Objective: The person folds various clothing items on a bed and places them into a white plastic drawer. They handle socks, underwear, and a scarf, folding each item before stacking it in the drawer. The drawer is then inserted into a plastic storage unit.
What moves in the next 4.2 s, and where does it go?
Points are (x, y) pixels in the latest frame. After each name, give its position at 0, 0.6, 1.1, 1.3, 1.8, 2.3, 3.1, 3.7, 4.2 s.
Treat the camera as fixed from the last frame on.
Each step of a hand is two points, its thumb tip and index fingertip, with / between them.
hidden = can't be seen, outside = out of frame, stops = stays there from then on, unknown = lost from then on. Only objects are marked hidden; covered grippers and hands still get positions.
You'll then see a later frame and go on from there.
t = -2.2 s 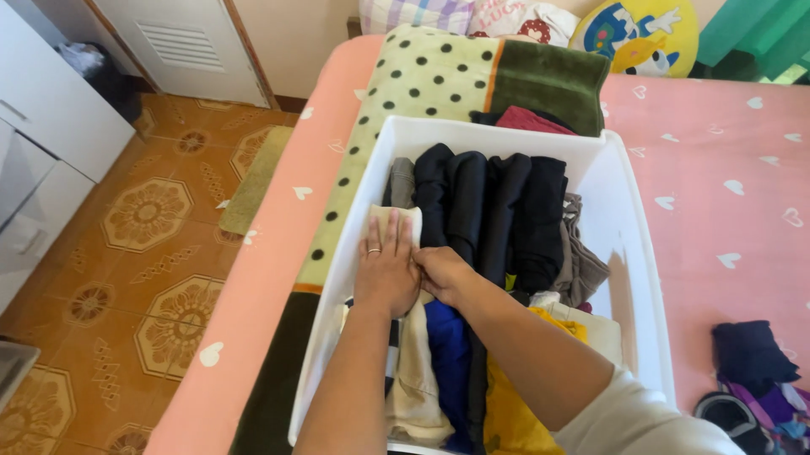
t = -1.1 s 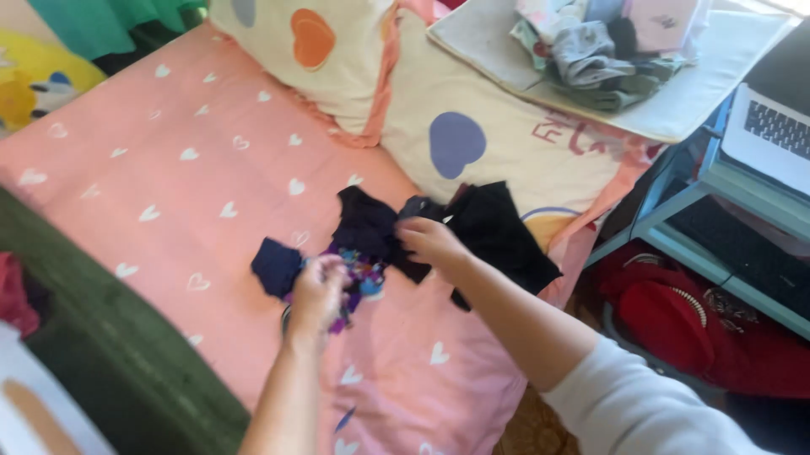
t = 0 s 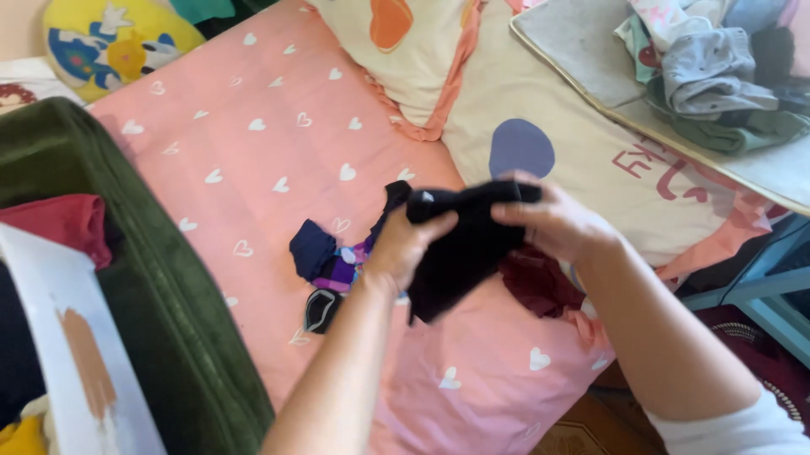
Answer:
black shorts: (466, 246) (370, 256) (267, 244) (225, 239) (156, 309) outside outside outside outside
left hand: (469, 218)/(452, 199) (326, 196)/(311, 184) (229, 238)/(270, 212) (206, 220)/(237, 211) (73, 314)/(98, 291) outside outside outside outside
right hand: (486, 218)/(488, 184) (333, 177)/(347, 176) (265, 242)/(285, 230) (218, 240)/(235, 236) (131, 300)/(154, 290) outside outside outside outside

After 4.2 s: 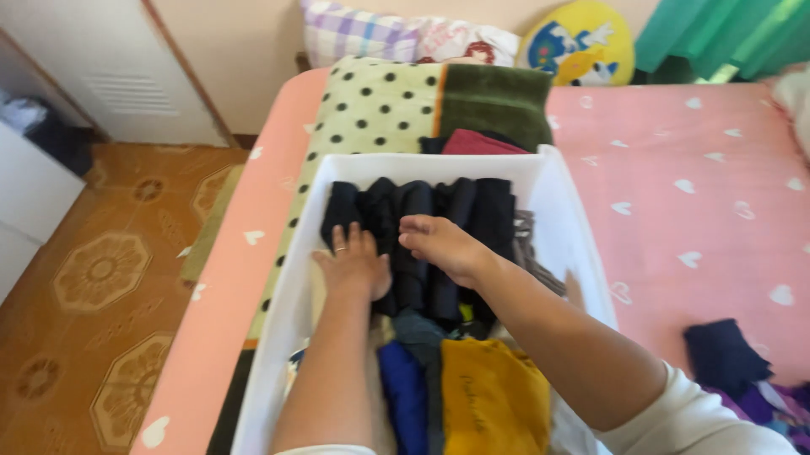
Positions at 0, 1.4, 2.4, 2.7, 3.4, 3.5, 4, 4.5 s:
dark navy underwear: hidden outside outside outside (779, 440) (725, 430) (673, 420) outside
navy blue folded underwear: (725, 354) (725, 354) (725, 354) (725, 354) (725, 354) (725, 354) (716, 361) outside
left hand: (385, 255)/(367, 234) outside/(742, 454) (806, 427)/outside (786, 411)/outside (713, 396)/(722, 403) (678, 392)/(688, 404) (650, 392)/(640, 398) outside/(777, 415)
right hand: (396, 237)/(399, 223) (793, 443)/outside outside outside (743, 443)/(734, 449) (720, 403)/(716, 395) (725, 364)/(715, 346) outside

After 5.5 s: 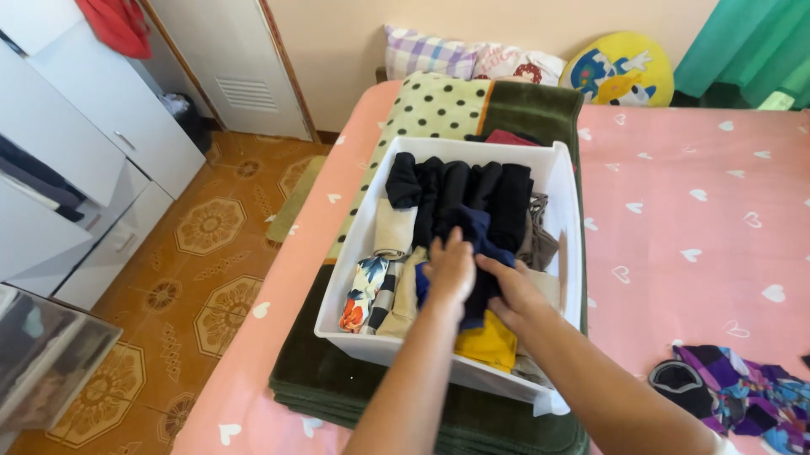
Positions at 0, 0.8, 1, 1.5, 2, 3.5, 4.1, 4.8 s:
dark navy underwear: (466, 272) (389, 233) (378, 215) (375, 254) (364, 317) stops
navy blue folded underwear: (473, 238) (404, 255) (398, 254) (397, 280) hidden hidden (393, 340) (393, 340)
multicolored checkered scarf: (749, 392) (749, 392) (749, 392) (749, 392) (749, 392) (742, 379) outside outside
left hand: (463, 243)/(456, 228) (386, 243)/(379, 233) (393, 235)/(378, 213) (411, 247)/(396, 235) (450, 249)/(427, 221) (646, 406)/(632, 397) outside (738, 264)/(697, 233)
right hand: (463, 251)/(479, 254) (418, 263)/(423, 258) (403, 288)/(413, 287) (408, 306)/(407, 287) (513, 274)/(504, 269) (762, 380)/(758, 380) outside outside

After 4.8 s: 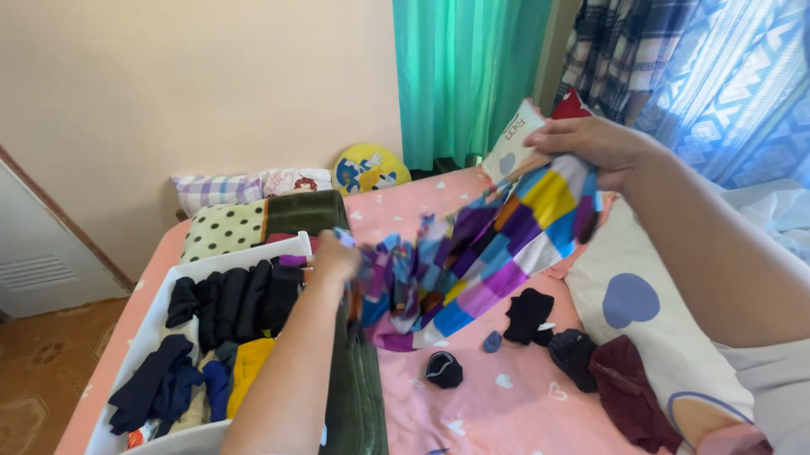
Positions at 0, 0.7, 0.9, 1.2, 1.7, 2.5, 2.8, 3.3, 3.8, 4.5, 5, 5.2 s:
multicolored checkered scarf: (475, 259) (461, 305) (460, 338) (423, 318) (476, 254) (455, 255) (472, 319) (452, 271) (454, 303) (469, 223) (461, 266) (469, 239)
left hand: (358, 244)/(347, 236) (454, 224)/(448, 201) (455, 212)/(454, 206) (457, 203)/(441, 202) (388, 174)/(391, 166) (374, 198)/(384, 204) (401, 229)/(435, 239) (425, 223)/(430, 222) (430, 241)/(431, 244) (410, 126)/(439, 136) (412, 140)/(450, 162) (401, 227)/(405, 248)
right hand: (530, 143)/(527, 142) (485, 166)/(483, 180) (460, 164)/(461, 173) (442, 244)/(428, 192) (537, 137)/(511, 137) (544, 172)/(544, 179) (517, 209)/(476, 231) (478, 214)/(481, 210) (481, 262)/(468, 238) (505, 185)/(491, 182) (460, 165)/(468, 162) (461, 166)/(469, 165)

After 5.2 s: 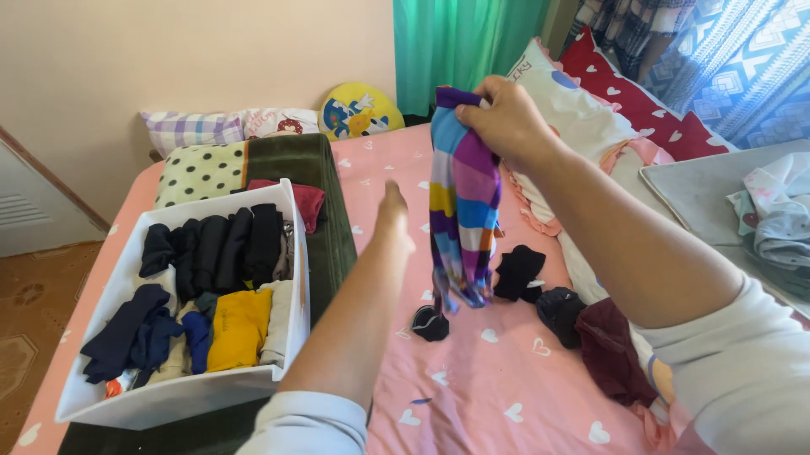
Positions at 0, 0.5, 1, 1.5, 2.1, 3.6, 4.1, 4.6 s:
multicolored checkered scarf: (462, 196) (427, 163) (436, 178) (423, 192) (328, 218) (18, 293) (112, 311) (86, 321)
left hand: (388, 180)/(393, 203) (399, 134)/(431, 141) (384, 138)/(427, 157) (399, 137)/(428, 160) (342, 173)/(327, 196) (162, 308)/(144, 315) (173, 369)/(183, 333) (217, 351)/(202, 345)
right hand: (456, 112)/(466, 111) (440, 148)/(438, 145) (426, 127)/(427, 131) (421, 150)/(421, 162) (329, 186)/(320, 198) (90, 293)/(65, 284) (145, 341)/(136, 360) (145, 338)/(147, 341)

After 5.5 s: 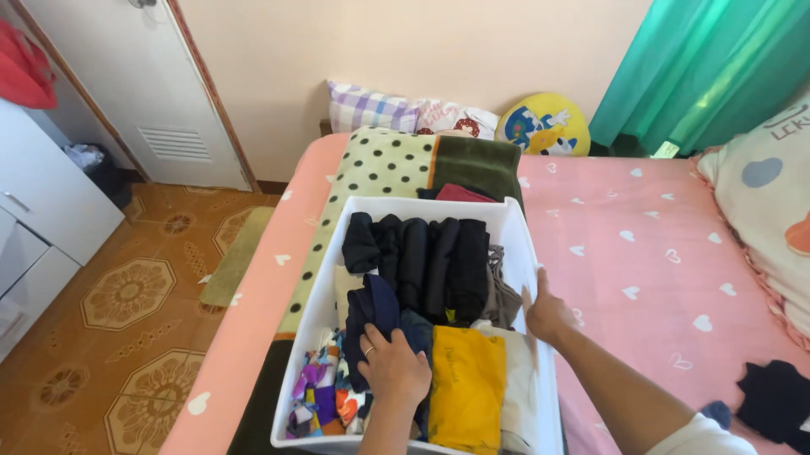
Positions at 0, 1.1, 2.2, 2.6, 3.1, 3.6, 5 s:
white plastic drawer: (420, 324) (431, 331) (436, 339) (439, 337) (310, 373) outside outside
left hand: (419, 351)/(397, 336) (359, 295)/(351, 300) (325, 377)/(273, 377) (308, 414)/(290, 418) outside outside outside
right hand: (523, 284)/(542, 266) (389, 309)/(371, 283) (492, 232)/(504, 233) (495, 231)/(513, 239) (384, 225)/(407, 231) (66, 432)/(111, 420) outside

